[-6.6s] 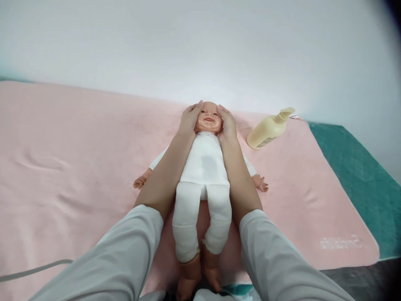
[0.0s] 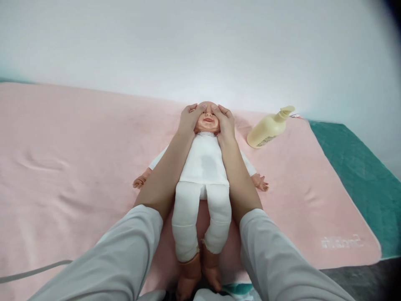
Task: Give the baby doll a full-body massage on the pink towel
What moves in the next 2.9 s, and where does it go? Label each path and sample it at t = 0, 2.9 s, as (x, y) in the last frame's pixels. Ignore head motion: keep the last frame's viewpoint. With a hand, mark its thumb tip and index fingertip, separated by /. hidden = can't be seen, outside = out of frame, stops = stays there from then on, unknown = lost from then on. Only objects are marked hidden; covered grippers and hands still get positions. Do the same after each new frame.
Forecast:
left hand: (204, 106)/(200, 105) (208, 126)/(194, 108)
right hand: (213, 106)/(217, 105) (208, 126)/(221, 113)

